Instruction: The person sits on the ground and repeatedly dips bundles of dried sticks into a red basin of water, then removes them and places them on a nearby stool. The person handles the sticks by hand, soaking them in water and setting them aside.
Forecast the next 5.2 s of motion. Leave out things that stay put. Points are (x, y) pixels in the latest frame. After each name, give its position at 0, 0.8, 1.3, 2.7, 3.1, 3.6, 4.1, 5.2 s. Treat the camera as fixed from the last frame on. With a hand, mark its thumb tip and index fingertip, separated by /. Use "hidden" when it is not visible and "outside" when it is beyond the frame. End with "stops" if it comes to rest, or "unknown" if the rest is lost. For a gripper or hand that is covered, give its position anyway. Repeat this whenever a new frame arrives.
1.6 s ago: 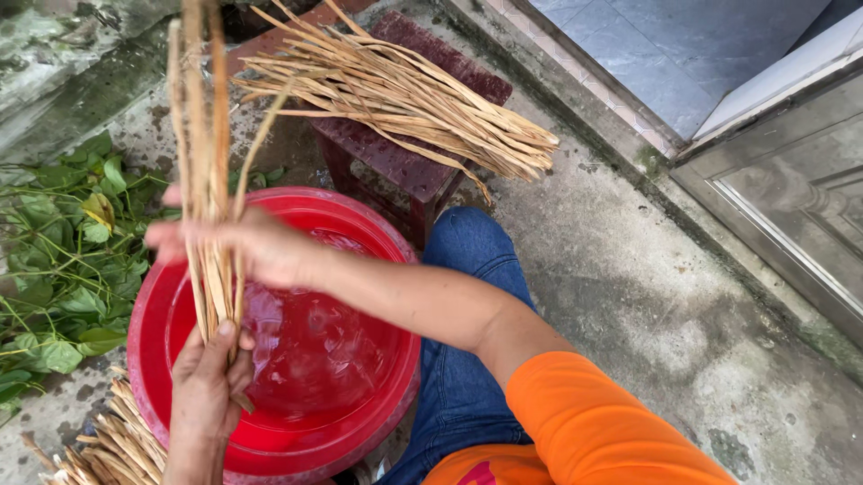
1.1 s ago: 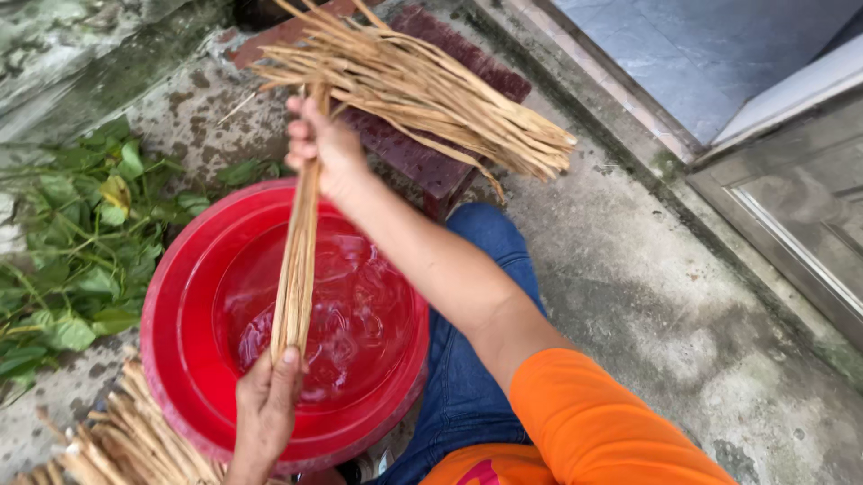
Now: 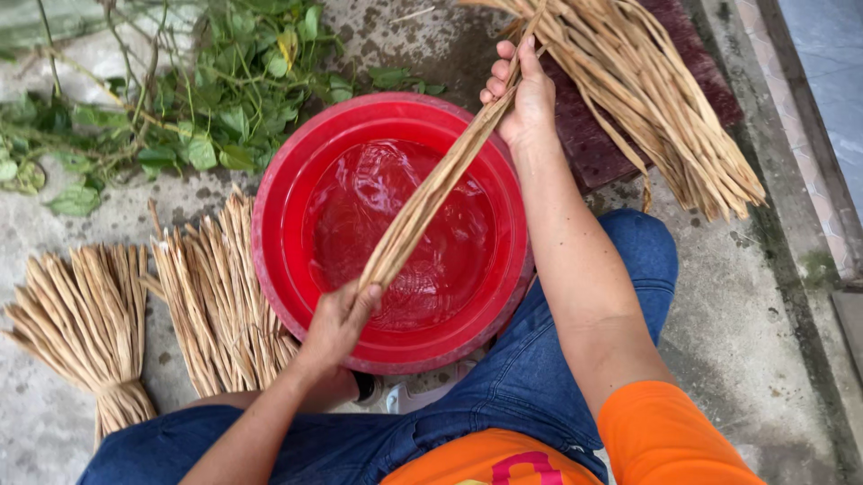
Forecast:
small bunch of dried tan stalks: (452, 164) (423, 227) (393, 232) (381, 245) (446, 211) (363, 218) (360, 205) (380, 168)
left hand: (374, 289)/(375, 300) (389, 282)/(380, 280) (367, 267)/(363, 278) (403, 284)/(398, 286) (399, 271)/(394, 267) (388, 230)/(394, 241) (308, 148)/(320, 156) (398, 185)/(423, 188)
right hand: (526, 38)/(499, 47) (402, 250)/(429, 226) (456, 221)/(461, 222) (366, 250)/(368, 261) (448, 232)/(462, 230) (367, 267)/(367, 276) (412, 247)/(419, 253) (422, 205)/(424, 226)

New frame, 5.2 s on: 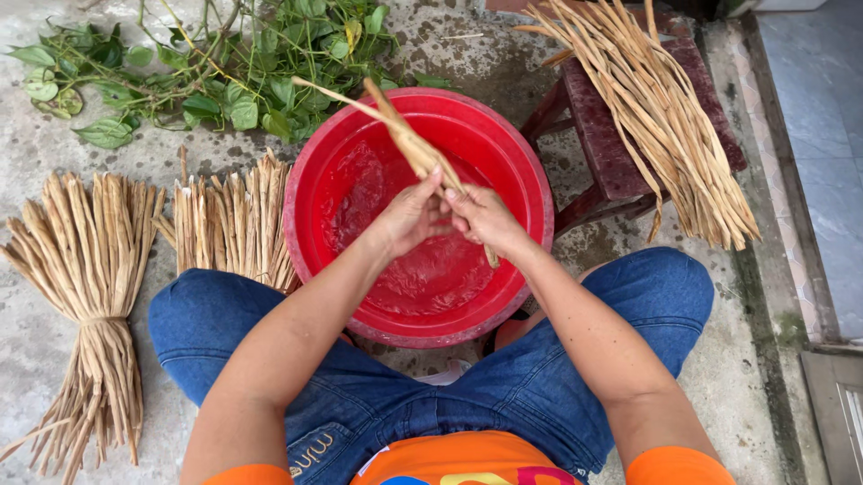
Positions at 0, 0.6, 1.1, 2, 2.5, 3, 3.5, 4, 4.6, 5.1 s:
small bunch of dried tan stalks: (418, 151) (354, 128) (382, 120) (502, 173) (447, 146) (494, 158) (516, 152) (529, 167) (399, 134) (401, 169)
left hand: (433, 167)/(452, 179) (411, 140)/(409, 124) (431, 156)/(437, 145) (487, 245)/(478, 236) (434, 201)/(443, 215) (461, 265)/(455, 269) (423, 264)/(434, 270) (404, 258)/(411, 275) (367, 201)/(384, 215) (421, 211)/(429, 221)
right hand: (450, 192)/(446, 213) (482, 153)/(447, 155) (437, 171)/(431, 162) (507, 112)/(489, 114) (459, 133)/(444, 127) (500, 100)/(487, 101) (589, 54)/(574, 47) (691, 32)/(670, 26) (670, 20)/(663, 15) (404, 190)/(394, 203)

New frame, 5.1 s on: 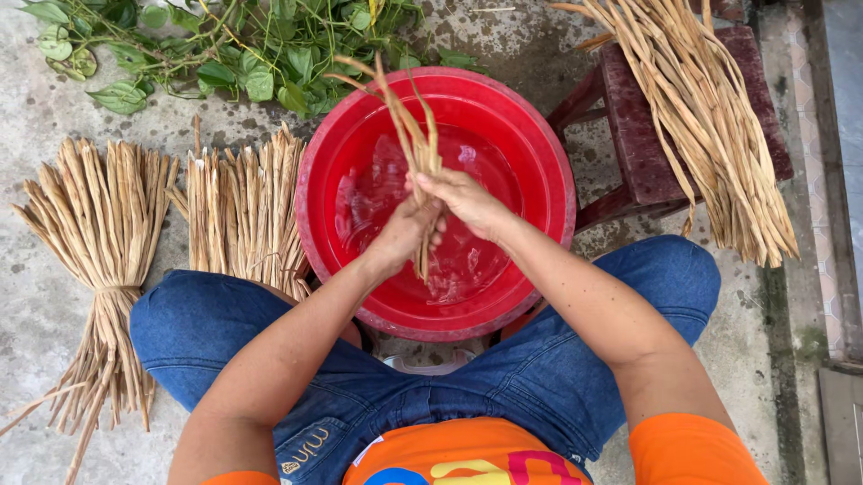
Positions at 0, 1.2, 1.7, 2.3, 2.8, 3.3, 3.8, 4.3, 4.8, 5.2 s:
small bunch of dried tan stalks: (418, 155) (378, 154) (393, 146) (423, 230) (398, 199) (477, 113) (702, 112) (715, 127) (716, 111) (717, 97)
left hand: (436, 199)/(443, 211) (374, 126)/(384, 132) (388, 163)/(373, 150) (424, 235)/(412, 237) (393, 167)/(405, 176) (419, 65)/(431, 77) (482, 59)/(477, 59) (180, 72)/(181, 63) (229, 250)/(226, 245) (255, 267)/(252, 263)
right hand: (420, 178)/(408, 190) (411, 218)/(412, 230) (465, 215)/(466, 214) (438, 268)/(421, 253) (418, 246)/(431, 250) (599, 198)/(598, 212) (731, 204)/(742, 214) (726, 209)/(767, 186) unknown

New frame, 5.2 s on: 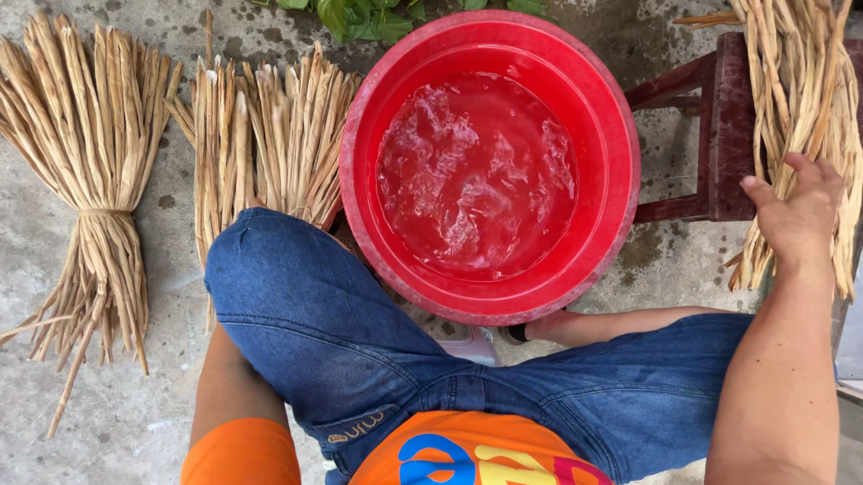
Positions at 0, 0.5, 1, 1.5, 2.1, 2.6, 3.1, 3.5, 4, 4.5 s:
small bunch of dried tan stalks: (809, 115) (797, 115) (804, 103) (799, 146) stops
small bunch of dried tan stalks: hidden (217, 182) (165, 127) (427, 103) (405, 116) (477, 135) (452, 127) (441, 152) (425, 142) (418, 106)
left hand: (264, 212)/(260, 205) (253, 190)/(242, 181) (237, 134)/(217, 114) (443, 148)/(445, 119) (453, 182)/(437, 178) (448, 196)/(436, 190) (473, 190)/(440, 170) (471, 193)/(454, 190) (415, 81)/(422, 91) outside
right hand: (749, 183)/(797, 157) (735, 164)/(770, 143) (709, 149)/(737, 120) (586, 177)/(595, 146) (437, 215)/(440, 184) (466, 213)/(473, 200) (463, 232)/(457, 226) (432, 227)/(430, 226) (494, 257)/(503, 244) (558, 242)/(548, 231)

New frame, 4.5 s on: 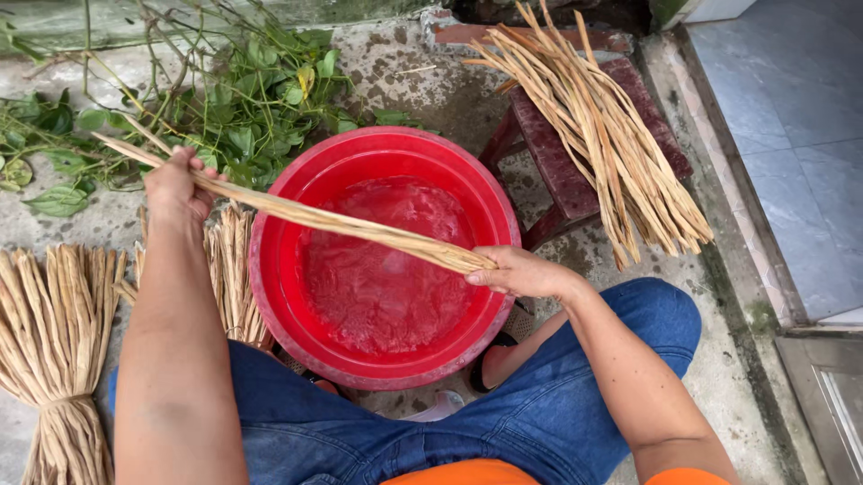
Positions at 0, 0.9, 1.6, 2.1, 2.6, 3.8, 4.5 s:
small bunch of dried tan stalks: (310, 216) (394, 213) (389, 222) (374, 236) (309, 213) (353, 166) (279, 227)
left hand: (181, 139)/(199, 143) (325, 215)/(289, 173) (351, 245)/(338, 208) (393, 247)/(395, 258) (268, 153)/(281, 154) (305, 155)/(312, 174) (148, 154)/(169, 154)
right hand: (467, 280)/(461, 275) (493, 253)/(493, 239) (437, 284)/(441, 274) (373, 288)/(373, 291) (402, 298)/(417, 290) (439, 242)/(436, 254) (444, 287)/(442, 294)

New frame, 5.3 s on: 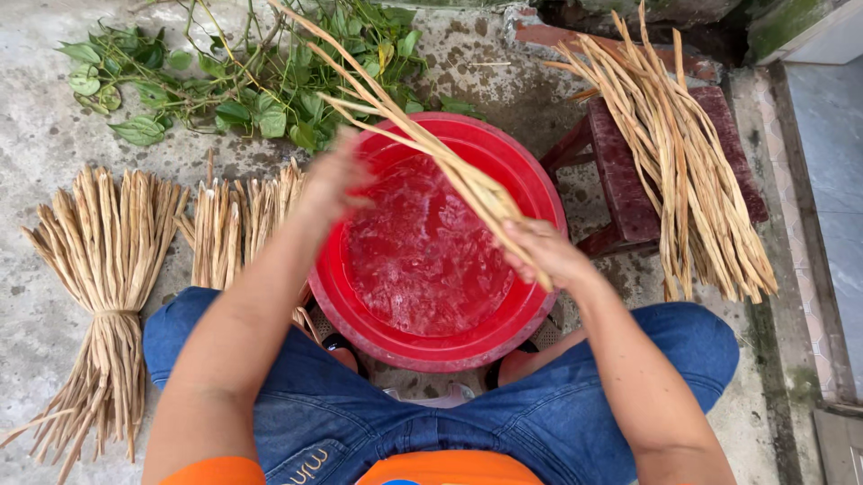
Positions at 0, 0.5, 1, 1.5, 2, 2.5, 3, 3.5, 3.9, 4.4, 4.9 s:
small bunch of dried tan stalks: (431, 145) (350, 185) (361, 206) (430, 169) (351, 216) (382, 208) (448, 141) (415, 168) (338, 127) (431, 154) (498, 198)
left hand: (348, 126)/(351, 148) (317, 114)/(326, 116) (173, 85)/(203, 90) (449, 179)/(458, 191) (253, 122)/(265, 126) (164, 117)/(205, 132) (407, 157)/(422, 180) (451, 195)/(469, 203) (410, 157)/(417, 146) (450, 207)/(457, 226) (482, 288)/(494, 296)
right hand: (504, 226)/(497, 250) (433, 265)/(435, 294) (513, 274)/(511, 292) (451, 229)/(444, 255) (463, 296)/(460, 317) (517, 257)/(510, 264) (482, 209)/(468, 220) (451, 207)/(436, 229) (492, 182)/(459, 187) (446, 204)/(433, 193) (503, 140)/(480, 142)

